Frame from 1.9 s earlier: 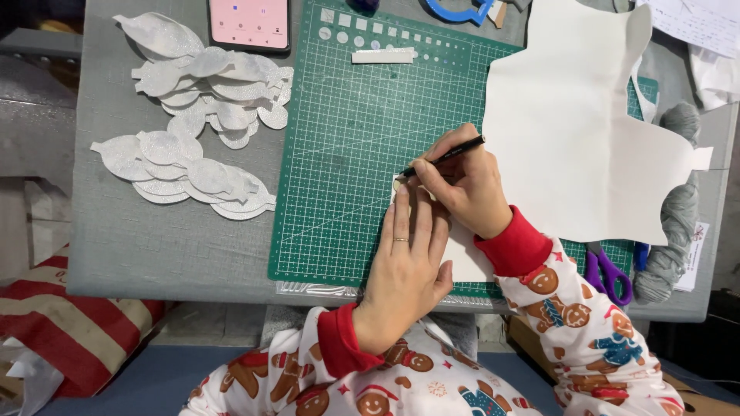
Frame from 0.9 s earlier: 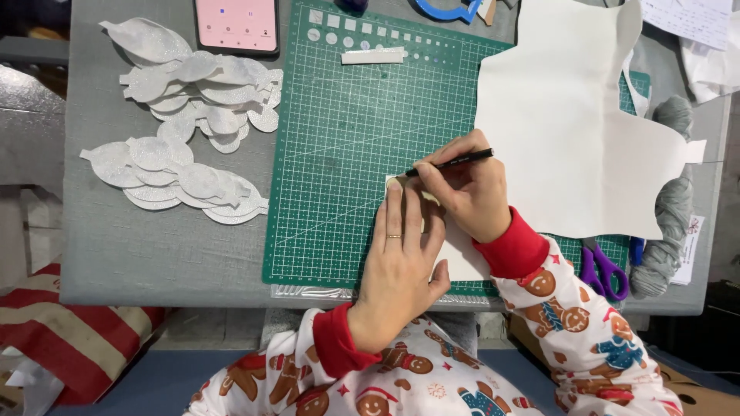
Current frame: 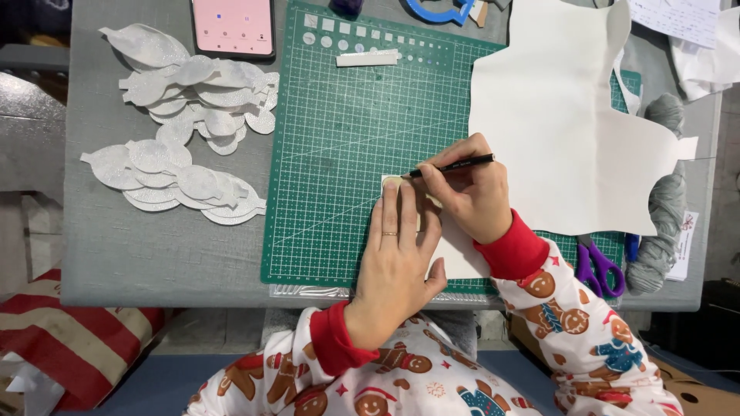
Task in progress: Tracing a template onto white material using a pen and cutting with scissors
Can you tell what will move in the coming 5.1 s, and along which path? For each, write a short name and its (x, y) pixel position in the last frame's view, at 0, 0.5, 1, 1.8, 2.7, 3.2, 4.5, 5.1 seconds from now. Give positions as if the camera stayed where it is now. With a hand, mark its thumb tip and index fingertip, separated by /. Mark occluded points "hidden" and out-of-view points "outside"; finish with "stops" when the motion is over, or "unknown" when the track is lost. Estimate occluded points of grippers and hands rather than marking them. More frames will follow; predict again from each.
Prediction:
black pencil: (449, 166) (464, 169) (480, 173) (488, 180) (490, 178) (491, 176) (497, 201) (491, 205)
left hand: (440, 259)/(430, 209) (439, 258)/(431, 206) (439, 259)/(431, 204) (434, 265)/(432, 207) (432, 267)/(430, 214) (432, 268)/(429, 218) (421, 267)/(441, 208) (420, 265)/(448, 209)
right hand: (422, 166)/(442, 166) (439, 169)/(460, 167) (457, 168)/(477, 167) (463, 175)/(483, 173) (467, 172)/(486, 172) (467, 169)/(487, 169) (469, 193)/(492, 192) (463, 195)/(487, 198)

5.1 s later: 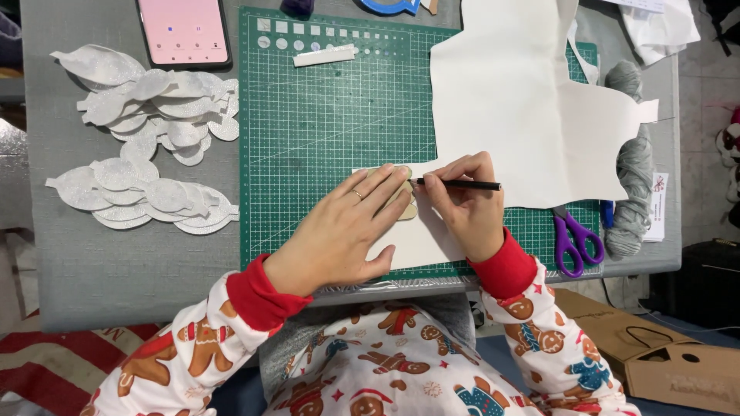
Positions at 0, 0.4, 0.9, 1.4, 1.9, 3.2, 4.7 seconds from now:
black pencil: (456, 184) (459, 186) (460, 191) (461, 198) (462, 200) (462, 209) (462, 211)
left hand: (393, 250)/(413, 192) (394, 250)/(416, 191) (393, 250)/(415, 190) (389, 252)/(418, 196) (388, 251)/(418, 198) (382, 210)/(409, 210) (382, 211)/(411, 213)
right hand: (428, 177)/(451, 178) (431, 177)/(452, 181) (430, 182)/(451, 185) (436, 188)/(456, 192) (435, 191)/(454, 196) (437, 198)/(457, 202) (438, 200)/(457, 206)

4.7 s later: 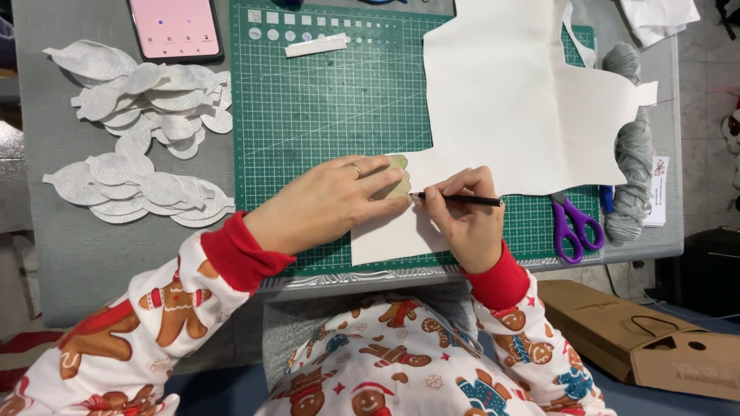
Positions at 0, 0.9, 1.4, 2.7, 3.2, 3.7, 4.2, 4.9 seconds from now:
black pencil: (457, 198) (456, 205) (425, 210) (420, 202) (440, 197) (459, 192) (479, 149) (388, 173)
left hand: (376, 199)/(406, 201) (374, 198)/(403, 202) (379, 202)/(394, 200) (378, 206)/(397, 198) (375, 203)/(397, 199) (372, 204)/(397, 200) (400, 230)/(408, 200) (439, 245)/(413, 196)
right hand: (433, 187)/(452, 193) (426, 195)/(446, 200) (394, 211)/(419, 207) (410, 197)/(428, 196) (430, 192)/(448, 190) (450, 185)/(467, 185) (463, 150)/(470, 136) (368, 185)/(381, 171)

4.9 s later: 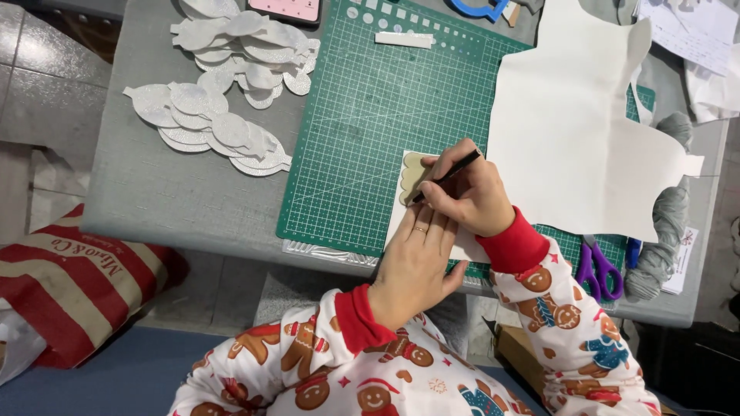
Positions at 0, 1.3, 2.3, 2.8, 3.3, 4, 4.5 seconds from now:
black pencil: (444, 178) (443, 174) (445, 170) (447, 166) (448, 165) (452, 158) (456, 156)
right hand: (421, 185)/(438, 175) (422, 178)/(440, 171) (425, 172)/(444, 166) (424, 167)/(446, 161) (427, 164)/(449, 159) (430, 157)/(451, 153) (434, 155)/(455, 153)

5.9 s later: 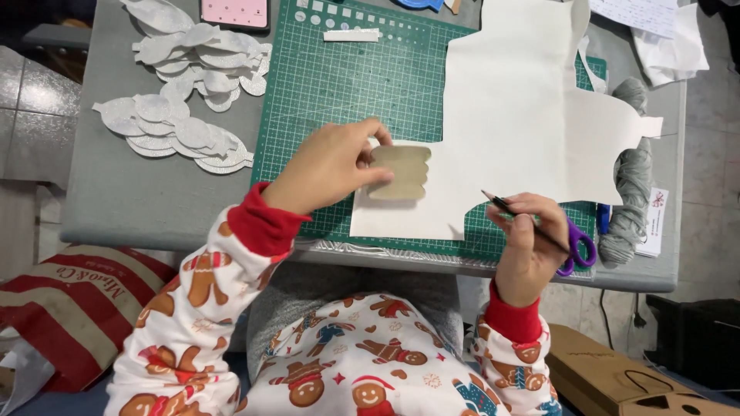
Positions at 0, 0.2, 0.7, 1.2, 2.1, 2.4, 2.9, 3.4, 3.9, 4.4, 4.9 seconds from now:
black pencil: (526, 223) (487, 237) (455, 232) (484, 257) (673, 264) (653, 196) (573, 180) (590, 219) (540, 206) (538, 218) (543, 230)
beige scalloped template: (399, 172) (395, 217) (384, 217) (421, 244) (627, 222) (604, 182) (523, 176) (555, 204) (483, 189) (474, 193) (477, 193)
large irregular white sheet: (512, 101) (512, 101) (512, 101) (512, 101) (513, 104) (509, 104) (436, 101) (404, 109) (400, 114) stops
left hand: (389, 184)/(384, 153) (390, 226)/(380, 186) (388, 219)/(365, 183) (410, 237)/(382, 198) (387, 187)/(368, 158) (378, 171)/(354, 165) (300, 164)/(272, 158) (261, 173)/(238, 157) (461, 206)/(444, 162) (459, 180)/(445, 193) (458, 182)/(443, 194)
right hand: (524, 212)/(522, 207) (463, 215)/(460, 185) (403, 236)/(407, 213) (445, 240)/(459, 208) (658, 225)/(657, 228) (630, 174)/(632, 172) (545, 163)/(545, 157) (582, 198)/(579, 187) (508, 188)/(522, 157) (498, 205)/(509, 181) (517, 215)/(502, 200)

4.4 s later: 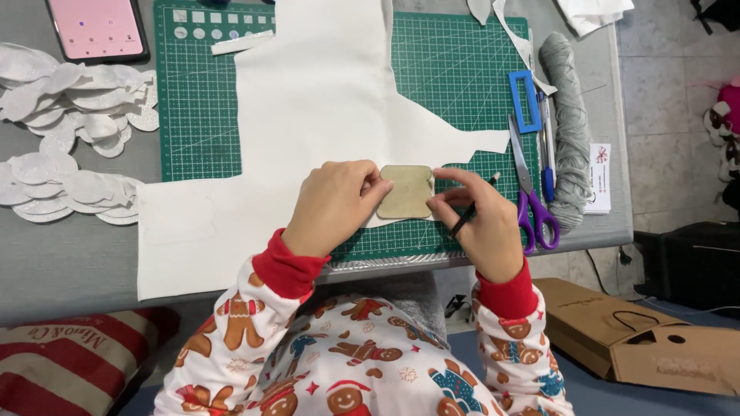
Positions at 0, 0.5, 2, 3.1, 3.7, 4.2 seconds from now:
black pencil: (473, 207) (479, 218) (476, 231) (500, 198) (423, 147) (420, 151)
left hand: (386, 182)/(375, 197) (386, 183)/(374, 198) (389, 180)/(375, 199) (413, 209)/(425, 186) (412, 203)/(419, 186) (411, 203)/(418, 187)
right hand: (432, 199)/(437, 173) (453, 206)/(433, 194) (456, 219)/(432, 202) (504, 187)/(468, 179) (403, 151)/(423, 142) (401, 155)/(422, 146)

